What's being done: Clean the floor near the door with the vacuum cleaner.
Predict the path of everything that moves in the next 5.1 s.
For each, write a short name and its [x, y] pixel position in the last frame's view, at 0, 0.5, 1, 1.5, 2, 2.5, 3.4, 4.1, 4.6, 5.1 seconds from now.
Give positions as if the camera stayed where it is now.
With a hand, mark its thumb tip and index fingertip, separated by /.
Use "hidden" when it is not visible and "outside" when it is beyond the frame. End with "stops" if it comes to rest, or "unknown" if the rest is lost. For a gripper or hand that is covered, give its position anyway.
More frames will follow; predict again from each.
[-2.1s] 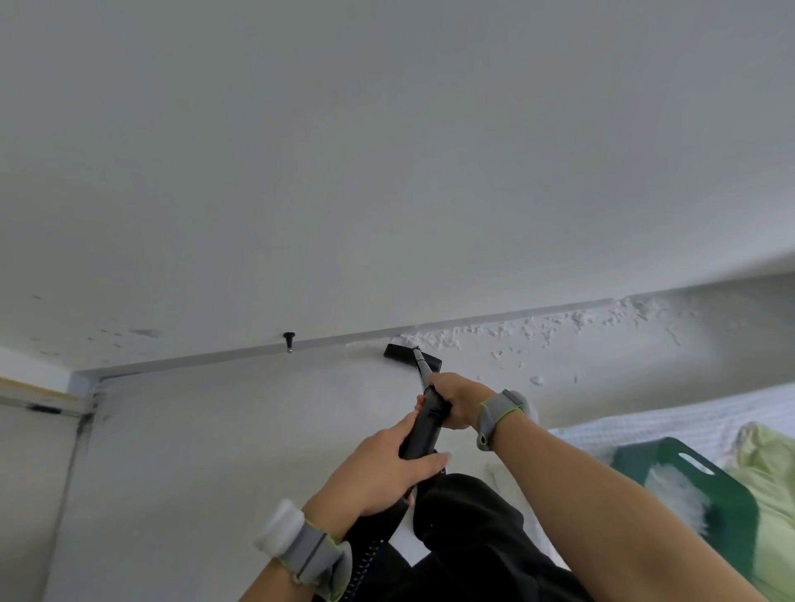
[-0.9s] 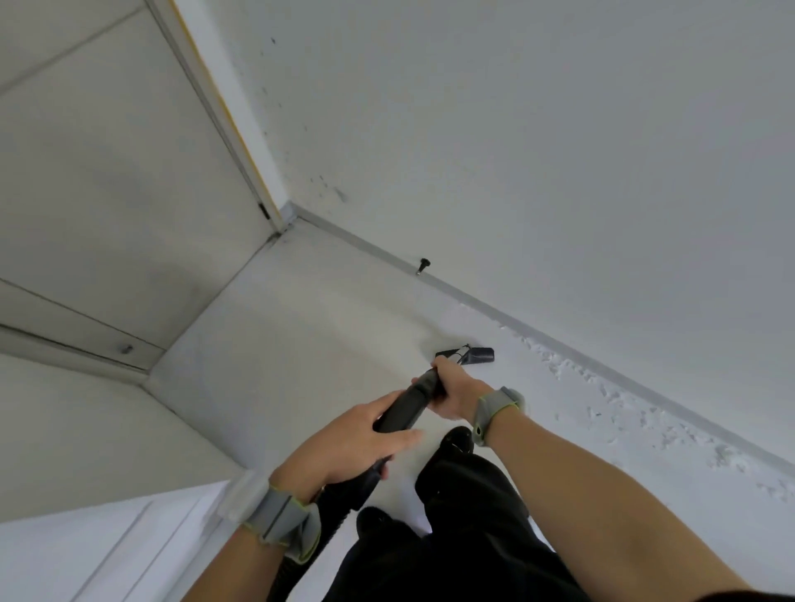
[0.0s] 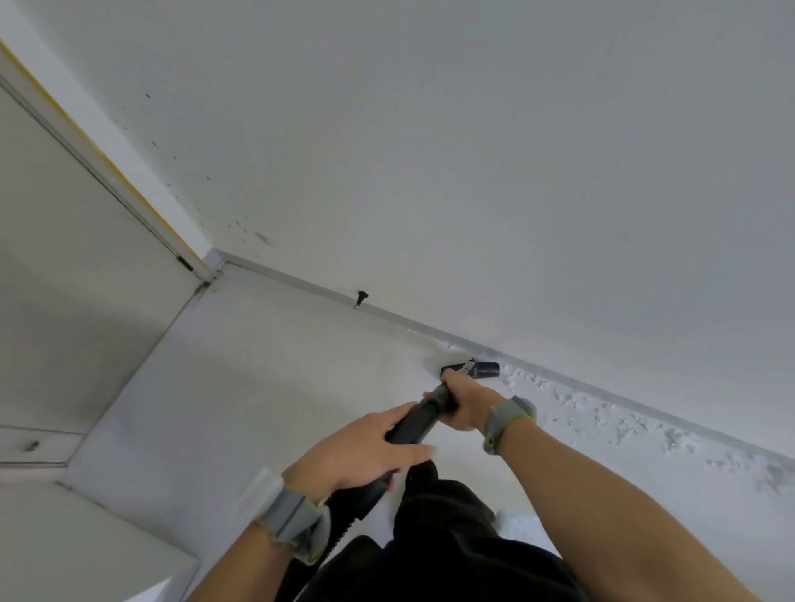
black vacuum cleaner with hose, wand and floor nozzle: [434, 405] [331, 371] [269, 343] [289, 314] [293, 351] [343, 337] [384, 384] [368, 521] [406, 469] [417, 460]
left hand: [434, 447]/[432, 409] [322, 401]/[328, 374] [233, 374]/[252, 341] [247, 335]/[272, 304] [251, 377]/[275, 349] [317, 360]/[329, 337] [377, 422]/[376, 376] outside/[352, 524] [384, 542]/[401, 479] [379, 525]/[400, 471]
right hand: [436, 380]/[433, 390] [346, 356]/[345, 363] [296, 323]/[291, 330] [314, 303]/[307, 310] [324, 334]/[312, 341] [358, 327]/[354, 334] [395, 356]/[386, 367] [374, 487]/[371, 498] [418, 470]/[413, 476] [424, 429]/[410, 439]

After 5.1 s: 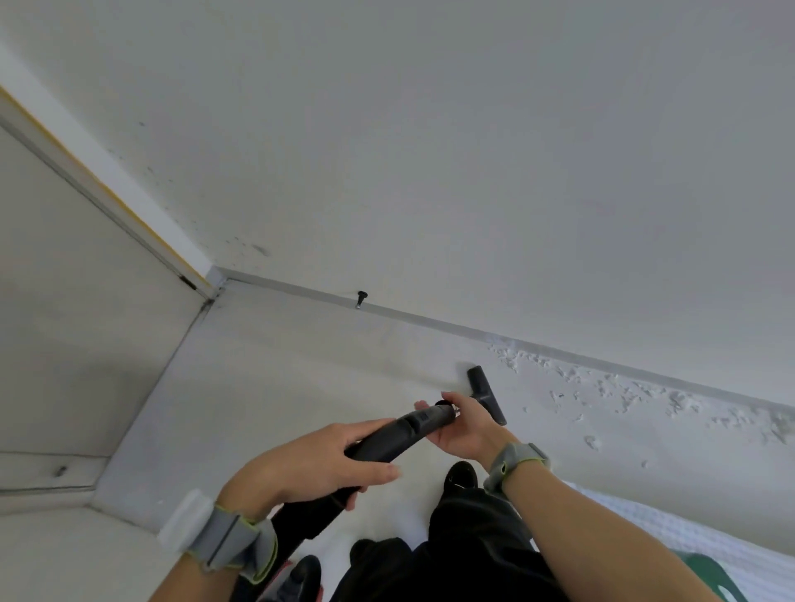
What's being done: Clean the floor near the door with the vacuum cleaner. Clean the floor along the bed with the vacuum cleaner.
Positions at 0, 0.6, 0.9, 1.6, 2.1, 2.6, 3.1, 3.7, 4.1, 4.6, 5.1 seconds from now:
black vacuum cleaner with hose, wand and floor nozzle: [429, 420] [413, 447] [423, 453] [438, 407] [477, 403] [474, 453] [523, 432] [518, 370] [454, 375] [493, 361] [556, 336]
left hand: [400, 465]/[414, 422] [389, 497]/[403, 453] [406, 505]/[416, 459] [429, 440]/[435, 406] [457, 434]/[470, 408] [447, 487]/[464, 460] [518, 461]/[530, 429] [530, 395]/[529, 367] [445, 392]/[451, 375] [477, 364]/[492, 351] [552, 329]/[564, 322]
right hand: [433, 398]/[422, 409] [428, 420]/[410, 430] [425, 426]/[408, 438] [435, 393]/[445, 392] [493, 393]/[482, 394] [486, 446]/[481, 444] [524, 419]/[520, 423] [508, 362]/[506, 367] [456, 368]/[456, 373] [501, 364]/[497, 367] [568, 344]/[561, 345]

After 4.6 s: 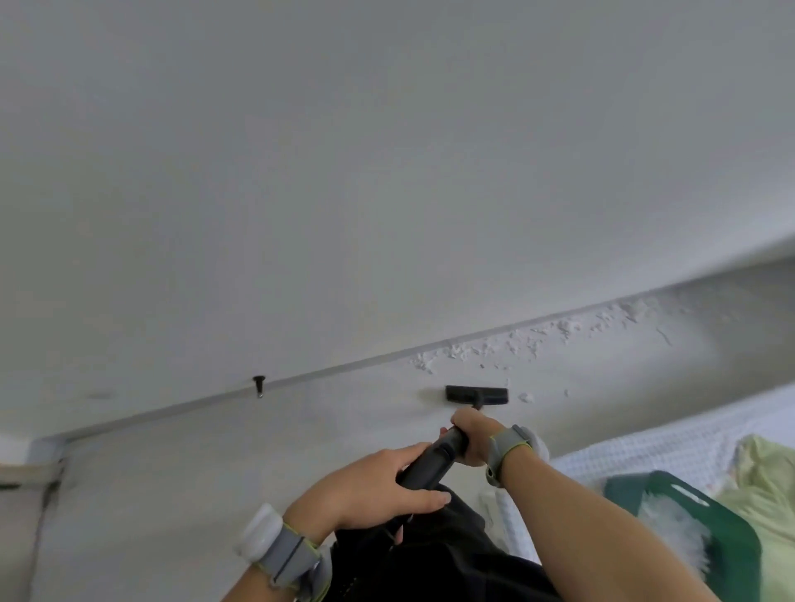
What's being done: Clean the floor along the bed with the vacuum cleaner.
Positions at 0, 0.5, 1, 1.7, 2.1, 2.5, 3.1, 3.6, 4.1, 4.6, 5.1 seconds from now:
black vacuum cleaner with hose, wand and floor nozzle: [450, 444] [485, 371] [401, 340] [315, 346] [379, 356] [441, 365] [428, 354] [314, 352] [327, 339] [439, 327] [383, 374]
left hand: [450, 494]/[452, 454] [488, 384]/[490, 364] [370, 340]/[389, 325] [267, 352]/[299, 333] [353, 366]/[372, 346] [436, 382]/[443, 354] [422, 373]/[430, 346] [273, 363]/[295, 346] [293, 349]/[314, 332] [432, 341]/[435, 317] [375, 401]/[378, 368]
right hand: [450, 426]/[448, 430] [492, 363]/[487, 367] [422, 342]/[421, 343] [340, 344]/[338, 349] [392, 352]/[393, 353] [444, 355]/[445, 358] [430, 350]/[430, 351] [334, 349]/[335, 352] [345, 337]/[344, 339] [443, 324]/[443, 326] [387, 360]/[387, 364]

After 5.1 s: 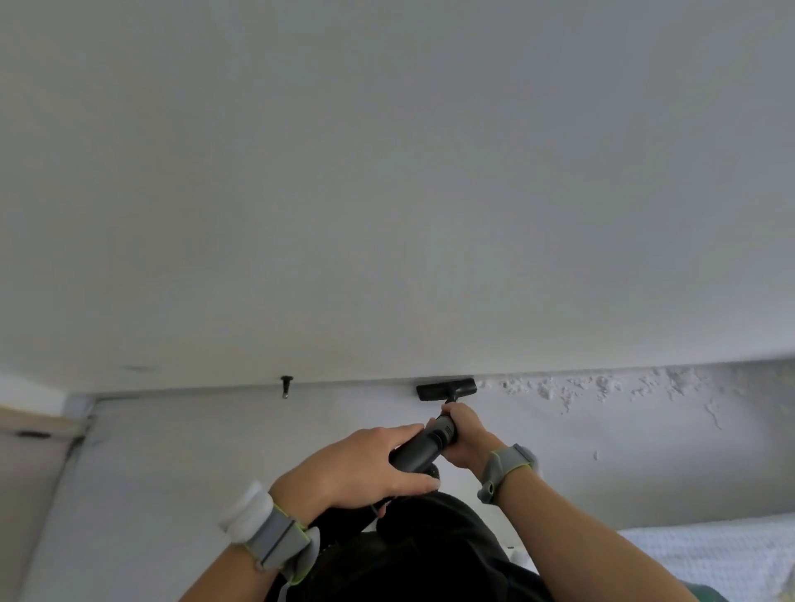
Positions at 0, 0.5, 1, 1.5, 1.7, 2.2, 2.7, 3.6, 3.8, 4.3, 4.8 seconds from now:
black vacuum cleaner with hose, wand and floor nozzle: [439, 433] [395, 481] [494, 448] [512, 427] [476, 443] [431, 492] [513, 470] [580, 461] [576, 473] [632, 445] [646, 400]
left hand: [439, 478]/[441, 434] [372, 563]/[379, 476] [504, 501]/[493, 433] [527, 474]/[514, 415] [486, 498]/[476, 432] [423, 571]/[422, 482] [526, 527]/[518, 455] [581, 500]/[591, 445] [570, 500]/[584, 455] [634, 461]/[643, 428] [665, 414]/[667, 383]
right hand: [438, 411]/[437, 415] [403, 445]/[403, 445] [488, 418]/[488, 420] [502, 404]/[501, 408] [467, 417]/[465, 419] [431, 457]/[428, 459] [506, 441]/[502, 443] [579, 444]/[577, 450] [581, 462]/[573, 464] [632, 438]/[621, 443] [632, 395]/[629, 401]

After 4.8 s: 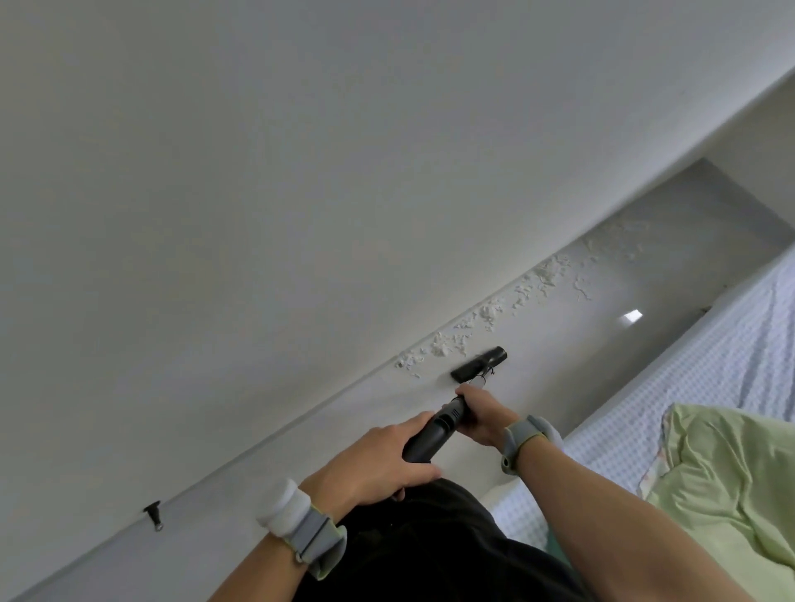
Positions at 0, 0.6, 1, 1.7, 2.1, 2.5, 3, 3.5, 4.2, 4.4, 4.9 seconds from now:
black vacuum cleaner with hose, wand and floor nozzle: [451, 416] [371, 485] [311, 543] [351, 481] [380, 438] [338, 462] [326, 490] [431, 406] [414, 447] [371, 487] [403, 474]
left hand: [444, 466]/[447, 411] [347, 569]/[357, 484] outside/[287, 543] [321, 556]/[323, 475] [338, 498]/[345, 430] [292, 533]/[302, 459] [280, 547]/[295, 474] [416, 451]/[412, 388] [410, 508]/[399, 427] [357, 566]/[355, 473] [389, 539]/[385, 455]
right hand: [453, 394]/[454, 399] [383, 450]/[384, 455] [329, 495]/[326, 504] [362, 431]/[369, 445] [391, 391]/[396, 405] [351, 415]/[355, 427] [332, 443]/[336, 451] [422, 378]/[431, 383] [405, 414]/[411, 420] [364, 447]/[370, 454] [400, 429]/[405, 438]

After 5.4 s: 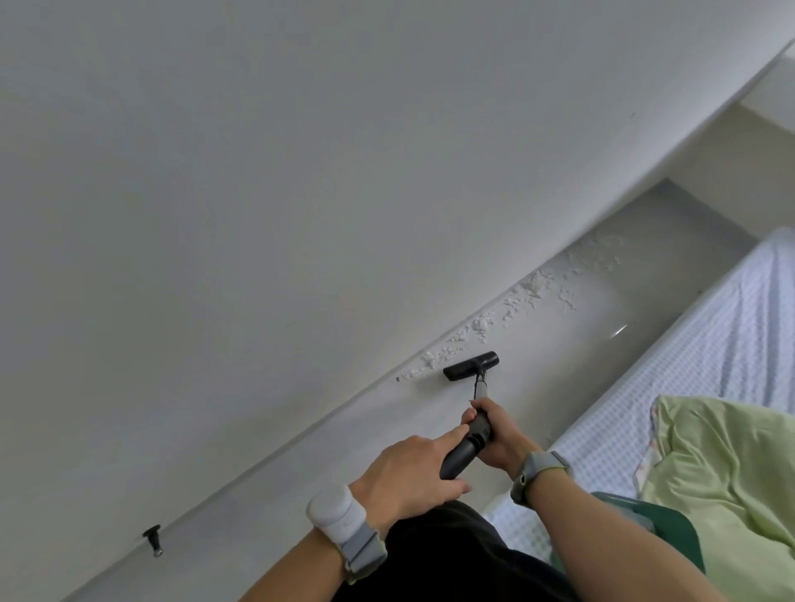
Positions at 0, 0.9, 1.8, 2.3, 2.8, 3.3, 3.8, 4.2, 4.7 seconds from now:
black vacuum cleaner with hose, wand and floor nozzle: [478, 429] [309, 521] [441, 395] [416, 405] [358, 463] [376, 457] [477, 367] [488, 364] [395, 448]
left hand: [471, 477]/[466, 415] [283, 601]/[288, 510] [442, 435]/[432, 382] [417, 447]/[402, 389] [342, 526]/[341, 445] [362, 515]/[358, 437] [483, 404]/[467, 355] [496, 399]/[478, 352] [386, 498]/[382, 428]
right hand: [466, 405]/[473, 412] [310, 484]/[314, 488] [430, 381]/[435, 383] [404, 391]/[408, 392] [356, 430]/[361, 435] [371, 424]/[377, 431] [462, 352]/[469, 356] [474, 352]/[481, 355] [389, 420]/[394, 425]

